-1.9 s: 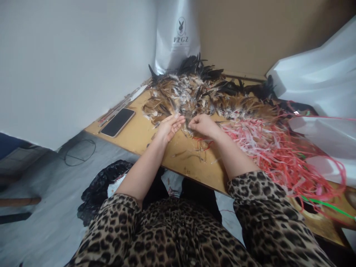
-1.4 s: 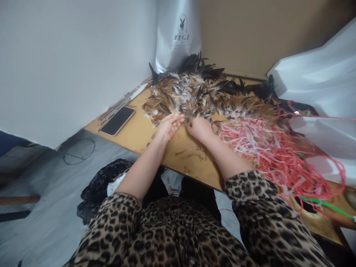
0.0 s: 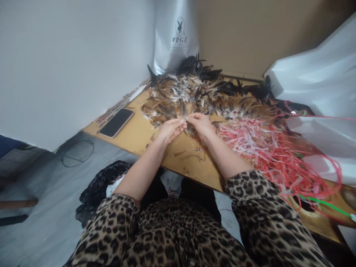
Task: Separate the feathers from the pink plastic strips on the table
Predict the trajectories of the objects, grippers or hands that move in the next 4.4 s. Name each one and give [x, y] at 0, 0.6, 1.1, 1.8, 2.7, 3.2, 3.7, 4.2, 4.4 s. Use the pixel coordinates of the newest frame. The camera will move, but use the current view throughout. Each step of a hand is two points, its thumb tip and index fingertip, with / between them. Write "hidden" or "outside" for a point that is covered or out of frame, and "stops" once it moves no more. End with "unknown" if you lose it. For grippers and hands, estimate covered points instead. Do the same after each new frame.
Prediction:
bunch of brown feathers: [182, 111] [175, 107] [175, 107] [182, 111] [183, 111] [176, 108] [176, 108] [180, 112] [181, 111]
left hand: [185, 121]/[185, 121] [179, 116]/[179, 116] [179, 116]/[180, 117] [183, 120]/[184, 120] [186, 121]/[187, 122] [180, 117]/[181, 118] [179, 116]/[180, 117] [182, 121]/[184, 120] [183, 121]/[185, 119]
right hand: [185, 117]/[187, 119] [188, 120]/[188, 122] [188, 130]/[188, 131] [187, 117]/[188, 118] [185, 117]/[188, 119] [186, 123]/[186, 124] [188, 133]/[189, 134] [188, 115]/[190, 117] [188, 115]/[189, 116]

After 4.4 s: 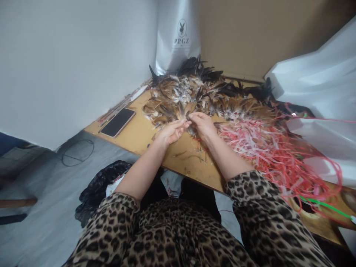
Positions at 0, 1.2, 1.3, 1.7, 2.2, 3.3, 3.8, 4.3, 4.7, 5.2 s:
bunch of brown feathers: [182, 112] [185, 110] [185, 110] [179, 109] [177, 109] [175, 108] [175, 108] [181, 110] stops
left hand: [184, 122]/[186, 120] [188, 121]/[188, 123] [189, 121]/[188, 123] [184, 118]/[185, 119] [182, 117]/[183, 119] [178, 116]/[180, 117] [179, 116]/[180, 116] [184, 118]/[185, 119] [185, 120]/[187, 120] [184, 121]/[185, 119]
right hand: [189, 115]/[190, 116] [188, 117]/[190, 118] [188, 117]/[190, 118] [192, 119]/[192, 121] [200, 132]/[196, 131] [194, 125]/[198, 129] [192, 131]/[192, 132] [190, 116]/[197, 119] [187, 116]/[193, 121] [189, 118]/[192, 119]

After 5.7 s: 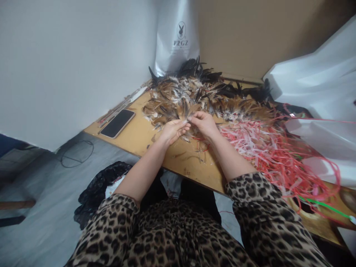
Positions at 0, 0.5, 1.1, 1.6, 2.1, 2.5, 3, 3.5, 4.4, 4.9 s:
bunch of brown feathers: [184, 111] [178, 109] [178, 109] [183, 112] [184, 111] [185, 111] [187, 111] [188, 111] [172, 108] [178, 109]
left hand: [187, 122]/[188, 123] [183, 118]/[183, 120] [181, 117]/[182, 119] [186, 121]/[187, 122] [187, 122]/[187, 125] [189, 122]/[189, 124] [190, 122]/[190, 125] [190, 122]/[190, 127] [178, 115]/[179, 115] [182, 117]/[183, 118]
right hand: [188, 118]/[192, 120] [189, 129]/[190, 131] [189, 130]/[192, 131] [189, 119]/[192, 122] [187, 119]/[190, 122] [188, 118]/[191, 121] [189, 120]/[191, 123] [189, 118]/[190, 122] [189, 134]/[187, 136] [194, 117]/[195, 119]

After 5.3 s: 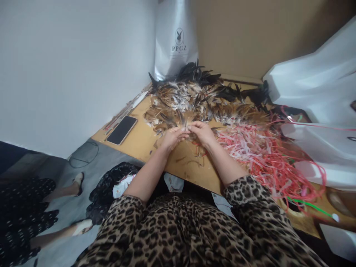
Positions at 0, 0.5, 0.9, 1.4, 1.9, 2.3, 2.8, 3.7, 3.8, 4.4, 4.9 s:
bunch of brown feathers: [183, 120] [183, 120] [185, 120] [186, 122] [190, 121] [188, 122] [182, 120] [182, 120] [182, 120] [184, 121] [190, 127]
left hand: [186, 128]/[187, 130] [187, 130]/[187, 133] [188, 131]/[190, 133] [190, 134]/[191, 137] [191, 135]/[192, 136] [189, 133]/[190, 134] [186, 130]/[189, 131] [184, 128]/[186, 129] [184, 128]/[186, 129] [185, 129]/[187, 130] [192, 138]/[195, 139]
right hand: [188, 127]/[189, 127] [187, 127]/[188, 127] [187, 128]/[189, 129] [185, 132]/[192, 135] [187, 130]/[193, 134] [185, 130]/[190, 132] [184, 133]/[187, 131] [207, 144]/[205, 144] [208, 144]/[204, 143] [208, 135]/[209, 135] [202, 135]/[203, 133]

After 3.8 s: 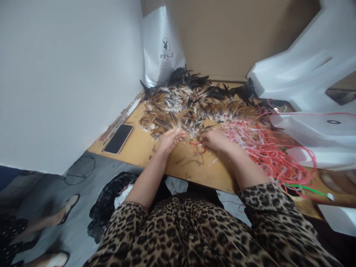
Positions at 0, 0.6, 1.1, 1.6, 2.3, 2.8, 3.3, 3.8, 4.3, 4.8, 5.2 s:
bunch of brown feathers: [177, 122] [179, 123] [185, 127] [182, 125] [181, 124] [180, 125] [184, 126] [185, 128] [185, 128] [190, 130] [190, 131]
single dark brown feather: hidden [198, 134] [195, 132] [205, 134] [190, 133] [196, 125] hidden hidden hidden hidden hidden
left hand: [180, 129]/[182, 130] [181, 131]/[183, 131] [188, 138]/[191, 139] [184, 134]/[186, 135] [182, 134]/[183, 133] [183, 134]/[183, 134] [185, 137]/[186, 136] [187, 139]/[189, 138] [188, 137]/[189, 139] [193, 142]/[192, 144] [196, 148]/[191, 151]
right hand: [204, 143]/[201, 142] [203, 133]/[204, 133] [197, 134]/[198, 132] [211, 135]/[210, 135] [195, 130]/[196, 130] [202, 124]/[204, 125] [193, 136]/[192, 137] [193, 134]/[192, 136] [195, 130]/[195, 132] [195, 131]/[194, 132] [189, 142]/[186, 143]

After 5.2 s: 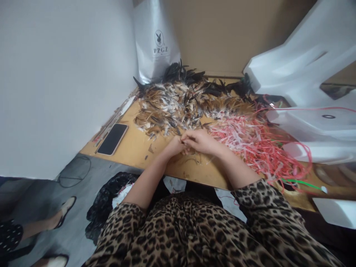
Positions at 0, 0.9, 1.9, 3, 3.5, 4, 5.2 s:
left hand: [194, 146]/[189, 150] [184, 133]/[185, 136] [183, 132]/[184, 135] [185, 138]/[185, 139] [187, 137]/[187, 139] [185, 135]/[185, 138] [189, 140]/[187, 138]
right hand: [186, 141]/[183, 142] [187, 132]/[188, 132] [186, 136]/[188, 137] [187, 137]/[191, 137] [186, 134]/[191, 135] [190, 134]/[193, 135] [189, 136]/[190, 137]

